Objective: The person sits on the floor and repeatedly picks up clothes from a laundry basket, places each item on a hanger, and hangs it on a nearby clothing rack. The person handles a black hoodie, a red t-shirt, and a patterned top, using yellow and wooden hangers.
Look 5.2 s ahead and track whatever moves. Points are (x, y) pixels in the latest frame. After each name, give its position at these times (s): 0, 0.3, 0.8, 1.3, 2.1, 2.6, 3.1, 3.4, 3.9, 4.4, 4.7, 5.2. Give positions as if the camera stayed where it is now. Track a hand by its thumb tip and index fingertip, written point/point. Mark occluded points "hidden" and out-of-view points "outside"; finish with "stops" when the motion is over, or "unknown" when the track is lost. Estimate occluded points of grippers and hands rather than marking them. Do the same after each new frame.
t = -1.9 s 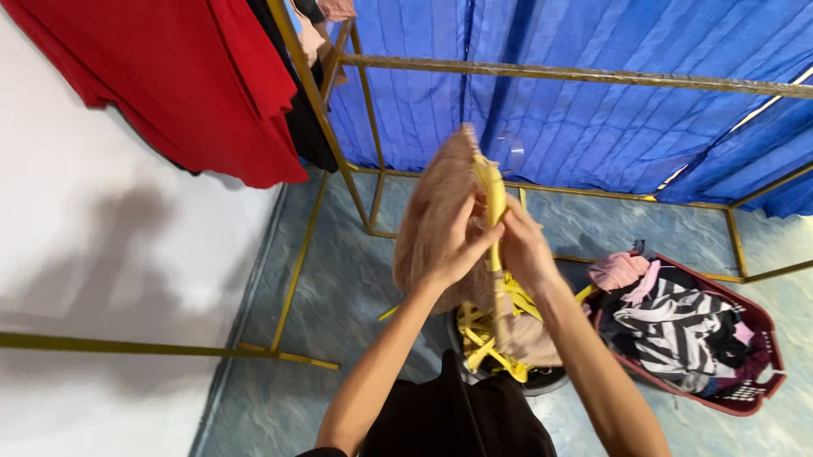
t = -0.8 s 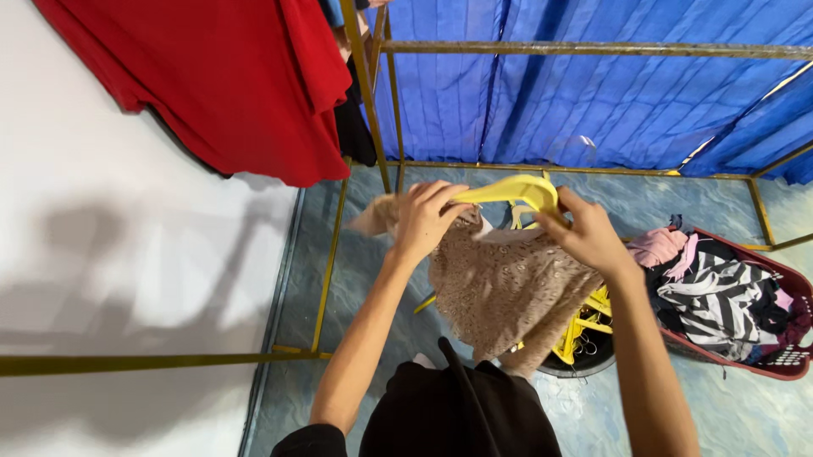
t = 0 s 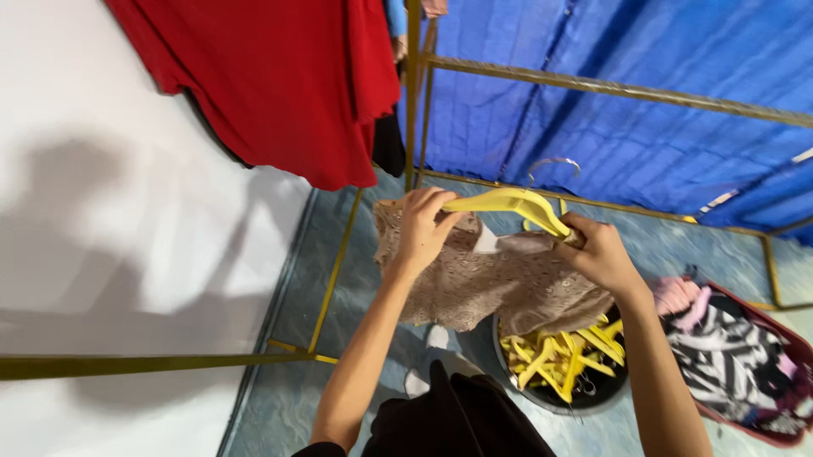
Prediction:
beige patterned top: (489, 282) (458, 262) (401, 217) (294, 158) (47, 65) (76, 75) (104, 78) (132, 82) (132, 90) outside stops
yellow hanger: (511, 201) (479, 183) (410, 154) (310, 120) outside outside outside outside outside outside hidden hidden
left hand: (464, 213)/(455, 196) (436, 201)/(425, 184) (383, 177)/(368, 161) (292, 147)/(280, 128) outside outside outside outside outside (250, 116)/(243, 89) (302, 160)/(297, 132) (409, 233)/(412, 202)
right hand: (556, 250)/(556, 228) (511, 221)/(515, 208) (449, 184)/(455, 183) (347, 141)/(355, 133) outside outside outside outside outside (271, 124)/(255, 94) (339, 179)/(351, 137) (450, 269)/(466, 227)

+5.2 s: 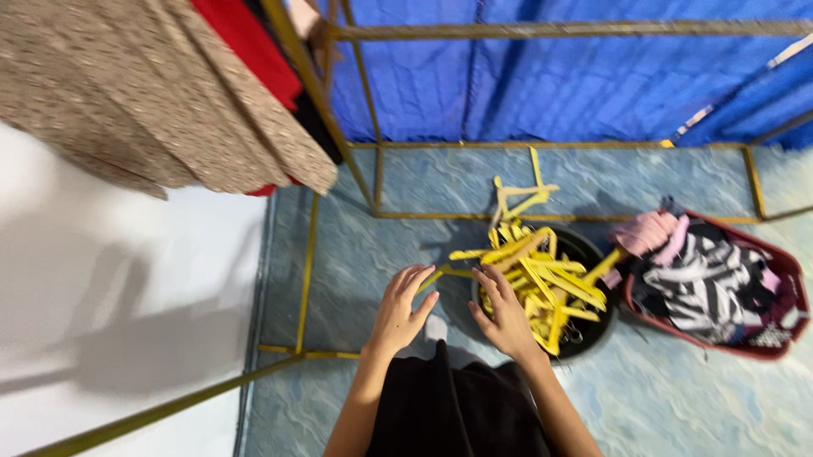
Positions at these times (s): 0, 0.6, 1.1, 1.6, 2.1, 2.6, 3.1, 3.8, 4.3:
black and white striped garment: (701, 282) (701, 282) (701, 282) (701, 282) (722, 257) (665, 316) (654, 326) (603, 365) (598, 363)
left hand: (435, 294)/(430, 267) (599, 350)/(594, 334) (725, 340)/(716, 324) (722, 315)/(712, 301) (638, 314)/(636, 308) (632, 337)/(626, 326) (615, 336)/(610, 333) (599, 348)/(592, 346) (589, 345)/(587, 336)
right hand: (471, 307)/(476, 270) (644, 393)/(643, 361) (789, 361)/(786, 331) (705, 322)/(698, 304) (675, 260)/(681, 255) (632, 320)/(627, 319) (631, 335)/(634, 336) (626, 340)/(625, 331) (628, 352)/(617, 337)

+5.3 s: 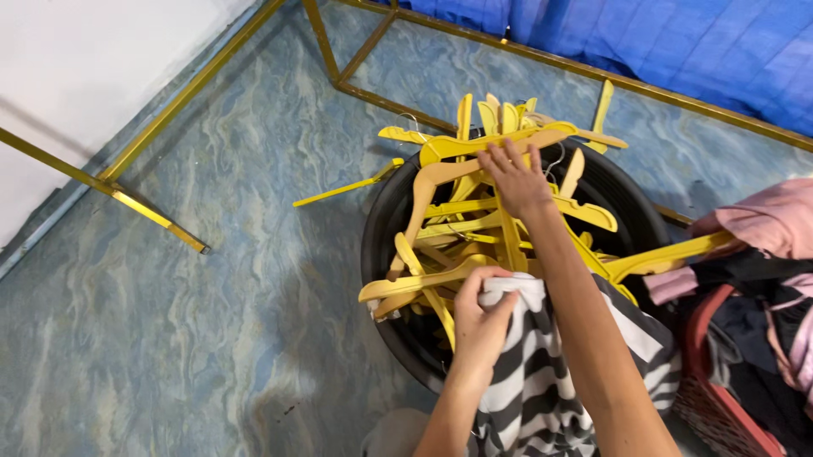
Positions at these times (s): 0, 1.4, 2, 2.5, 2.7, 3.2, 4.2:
black and white striped garment: (553, 374) (545, 373) (573, 392) outside outside outside (607, 442)
wooden hanger: (434, 175) (443, 171) outside outside outside (708, 220) (758, 265)
left hand: (515, 294)/(508, 280) (513, 303)/(509, 290) (502, 311)/(492, 305) (590, 410)/(586, 400) (623, 415)/(629, 415) (617, 358)/(613, 343) (718, 447)/(704, 394)
right hand: (502, 181)/(482, 151) (497, 167)/(486, 150) (777, 241)/outside (760, 315)/(782, 284) (716, 332)/(735, 298) (665, 341)/(665, 306) (752, 334)/(713, 337)

